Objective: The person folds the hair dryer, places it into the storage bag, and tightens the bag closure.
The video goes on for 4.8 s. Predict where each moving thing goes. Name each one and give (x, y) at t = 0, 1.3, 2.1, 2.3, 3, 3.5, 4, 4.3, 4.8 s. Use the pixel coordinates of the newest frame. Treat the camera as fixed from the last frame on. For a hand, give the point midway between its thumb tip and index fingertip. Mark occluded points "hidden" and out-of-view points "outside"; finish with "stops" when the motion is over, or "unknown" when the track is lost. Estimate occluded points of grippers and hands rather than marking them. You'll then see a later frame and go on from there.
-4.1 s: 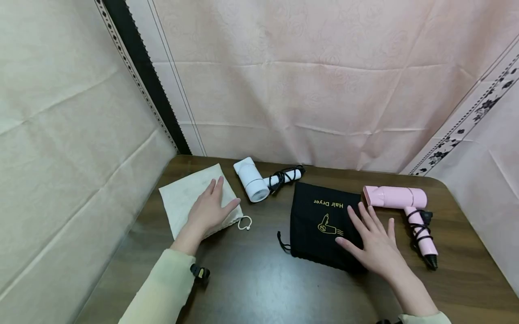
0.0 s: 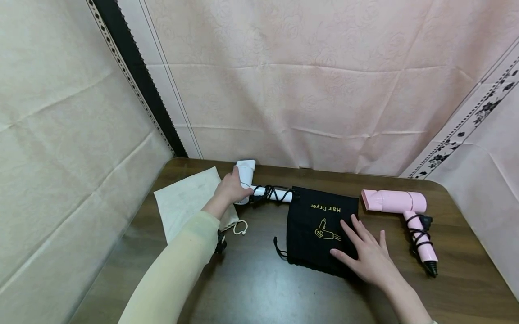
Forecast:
white hair dryer with black cord: (255, 189) (255, 183) (260, 180) (262, 181) (267, 185) (269, 189) (272, 194) (274, 196) (277, 198)
left hand: (242, 177) (240, 169) (247, 171) (248, 172) (253, 176) (255, 178) (249, 178) stops
right hand: (335, 236) (311, 210) (315, 186) (313, 184) (310, 181) (314, 180) (317, 180) (320, 180) (322, 183)

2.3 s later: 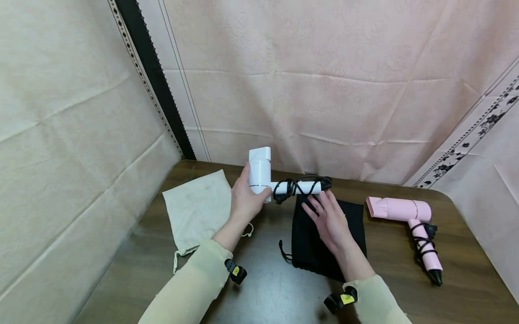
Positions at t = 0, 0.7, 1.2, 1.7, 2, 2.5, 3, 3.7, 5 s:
white hair dryer with black cord: (270, 184) (275, 187) (277, 191) (280, 196) (281, 198) (284, 200) (285, 203) (286, 206) (287, 206)
left hand: (257, 175) (262, 178) (264, 181) (257, 180) (257, 180) (258, 181) (266, 187) (270, 193) (273, 194)

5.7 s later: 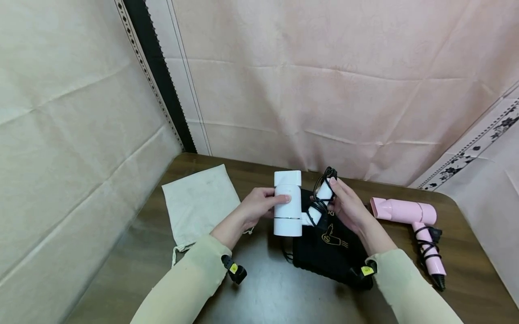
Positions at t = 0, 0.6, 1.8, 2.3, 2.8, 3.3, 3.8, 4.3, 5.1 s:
white hair dryer with black cord: (297, 207) (297, 210) (292, 212) (290, 213) (289, 214) (288, 213) (287, 210) (288, 210) (267, 214)
left hand: (288, 197) (291, 201) (286, 203) (284, 203) (282, 204) (281, 204) (281, 201) (281, 201) (258, 205)
right hand: (326, 183) (317, 187) (310, 190) (308, 192) (308, 191) (311, 191) (308, 201) (303, 201) (296, 204)

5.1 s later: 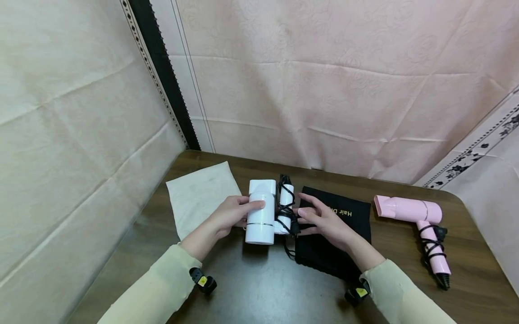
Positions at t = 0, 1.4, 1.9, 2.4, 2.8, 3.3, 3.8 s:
white hair dryer with black cord: (269, 212) (281, 214) (284, 211) (299, 207) (303, 208) (301, 211) (300, 212)
left hand: (261, 202) (272, 206) (266, 204) (234, 204) (221, 221) (219, 223) (225, 203)
right hand: (299, 202) (293, 209) (299, 207) (314, 203) (318, 204) (317, 207) (316, 208)

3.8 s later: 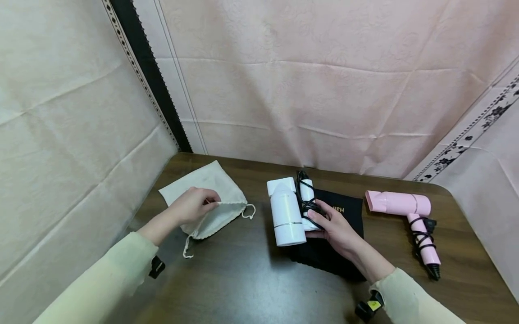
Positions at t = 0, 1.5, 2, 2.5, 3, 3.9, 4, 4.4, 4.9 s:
white hair dryer with black cord: (293, 211) (277, 240) (274, 242) (275, 239) (271, 237) (270, 233) (270, 233) (272, 234) (269, 236)
cream cloth drawstring bag: (206, 198) (232, 198) (235, 197) (235, 199) (239, 201) (240, 201) (240, 201) (242, 201) (244, 198)
left hand: (217, 205) (254, 189) (254, 203) (254, 208) (258, 209) (268, 207) (268, 207) (271, 207) (275, 213)
right hand: (309, 205) (291, 226) (287, 227) (286, 225) (281, 222) (284, 213) (286, 215) (286, 223) (282, 221)

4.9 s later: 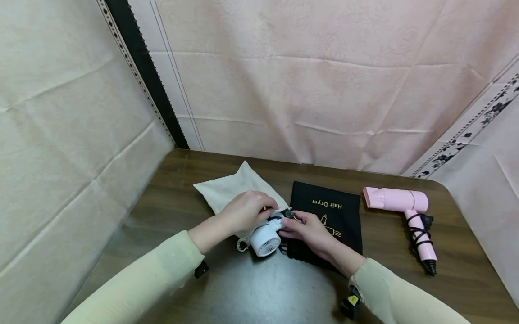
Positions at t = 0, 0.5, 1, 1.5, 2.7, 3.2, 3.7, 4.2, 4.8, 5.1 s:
white hair dryer with black cord: (266, 234) (262, 231) (263, 229) (261, 230) (260, 234) (257, 224) (256, 226) (255, 229) stops
left hand: (273, 211) (269, 211) (266, 211) (265, 214) (243, 240) (238, 225) (236, 232) (235, 235) stops
right hand: (280, 219) (281, 212) (282, 212) (278, 215) (280, 218) (279, 207) (275, 210) (278, 216) (282, 220) (282, 220)

